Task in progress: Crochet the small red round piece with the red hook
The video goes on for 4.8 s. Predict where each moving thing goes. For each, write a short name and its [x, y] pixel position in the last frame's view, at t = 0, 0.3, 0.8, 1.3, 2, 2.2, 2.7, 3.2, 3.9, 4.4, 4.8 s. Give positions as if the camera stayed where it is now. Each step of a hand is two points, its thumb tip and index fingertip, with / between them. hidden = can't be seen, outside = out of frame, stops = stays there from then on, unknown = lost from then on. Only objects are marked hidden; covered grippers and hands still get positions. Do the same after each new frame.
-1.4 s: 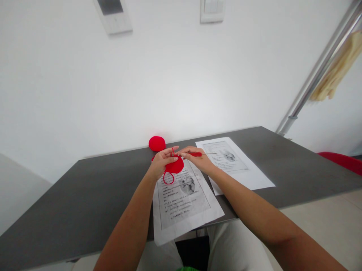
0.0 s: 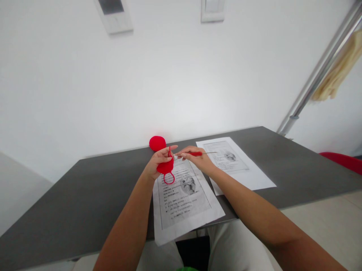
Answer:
small red round crochet piece: [165, 166] [162, 168] [161, 169] [161, 170] [164, 170] [169, 169] [175, 166] stops
left hand: [172, 160]/[176, 147] [169, 160]/[175, 151] [169, 162]/[176, 154] [169, 164]/[176, 156] [172, 162]/[175, 156] [175, 163]/[176, 153] [178, 165]/[180, 149] [176, 157]/[177, 150] stops

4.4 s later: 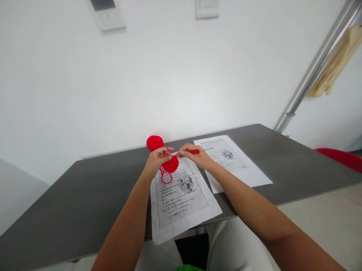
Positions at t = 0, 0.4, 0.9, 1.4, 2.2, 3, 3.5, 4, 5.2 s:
small red round crochet piece: [171, 164] [171, 164] [171, 165] [174, 165] [175, 161] [176, 159] [176, 162] [175, 162] [173, 162]
red-handled crochet hook: [193, 151] [190, 155] [190, 154] [188, 159] [190, 160] [186, 163] [187, 160] [187, 159] [189, 157]

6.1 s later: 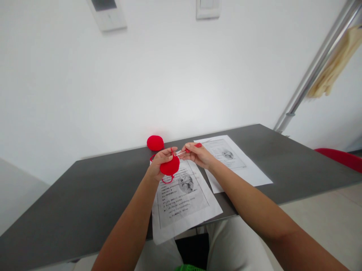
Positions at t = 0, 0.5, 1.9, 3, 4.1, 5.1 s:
small red round crochet piece: [170, 166] [166, 167] [173, 167] [175, 163] [172, 167] [161, 170]
red-handled crochet hook: [196, 146] [194, 149] [191, 158] [189, 159] [191, 153] [193, 153]
left hand: [174, 157]/[175, 149] [170, 157]/[173, 148] [176, 160]/[179, 150] [178, 156]/[179, 152] [178, 160]/[179, 154] [168, 162]/[174, 155]
right hand: [186, 145]/[183, 151] [185, 150]/[181, 153] [177, 158]/[174, 158] [177, 156]/[175, 154] [178, 154]/[177, 157] [179, 156]/[179, 158]

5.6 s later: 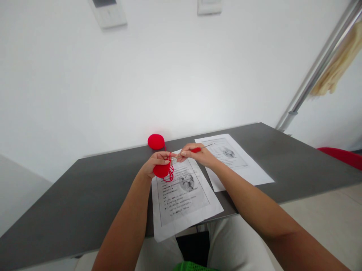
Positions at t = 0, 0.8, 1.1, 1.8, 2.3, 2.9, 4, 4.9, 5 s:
small red round crochet piece: [162, 169] [166, 169] [168, 167] [170, 165] [171, 163] [171, 161] [173, 162] [175, 160] [175, 159]
red-handled crochet hook: [194, 151] [192, 149] [191, 149] [189, 156] [190, 155] [193, 150] [189, 157] stops
left hand: [169, 163]/[175, 156] [173, 165]/[172, 161] [174, 162]/[172, 159] [176, 159]/[177, 149] [177, 160]/[177, 148] [174, 155]/[175, 149] [174, 155]/[175, 152] [176, 155]/[177, 149] [176, 154]/[178, 150]

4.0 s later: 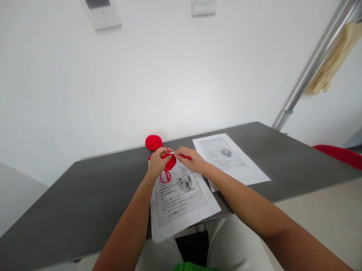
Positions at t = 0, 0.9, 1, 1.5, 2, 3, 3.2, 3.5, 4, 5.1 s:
red-handled crochet hook: [186, 157] [187, 159] [187, 160] [185, 162] [185, 159] [187, 156] [190, 150] [195, 145] [193, 148] [188, 159]
right hand: [177, 157]/[174, 158] [177, 158]/[174, 159] [177, 159]/[173, 159] [175, 157]/[172, 157] [176, 157]/[174, 157] [176, 155]/[174, 158] [178, 151]/[178, 156] [182, 145]/[180, 150] [183, 146]/[181, 151] [175, 160]/[169, 160]

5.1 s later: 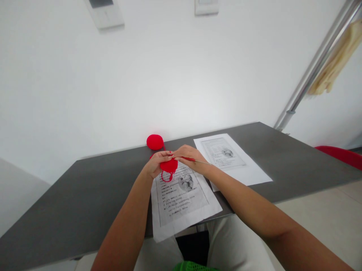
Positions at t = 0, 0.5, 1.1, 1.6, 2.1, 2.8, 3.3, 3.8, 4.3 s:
small red round crochet piece: [169, 166] [172, 163] [175, 157] [174, 158] [175, 162] [176, 162] [174, 161] [168, 163] [167, 167]
red-handled crochet hook: [189, 159] [189, 156] [188, 158] [188, 160] [190, 158] [191, 157] [193, 151] stops
left hand: [174, 158]/[173, 154] [176, 155]/[176, 151] [176, 152]/[175, 145] [172, 149]/[174, 149] [173, 153]/[176, 151] [178, 155]/[179, 155] [178, 156]/[178, 148] [173, 158]/[176, 150] [173, 160]/[176, 154]
right hand: [176, 159]/[171, 159] [177, 155]/[174, 156] [178, 154]/[173, 154] [177, 157]/[172, 154] [178, 155]/[174, 156] [178, 153]/[174, 158] [180, 149]/[175, 153] [179, 150]/[177, 153] [179, 154]/[177, 155]

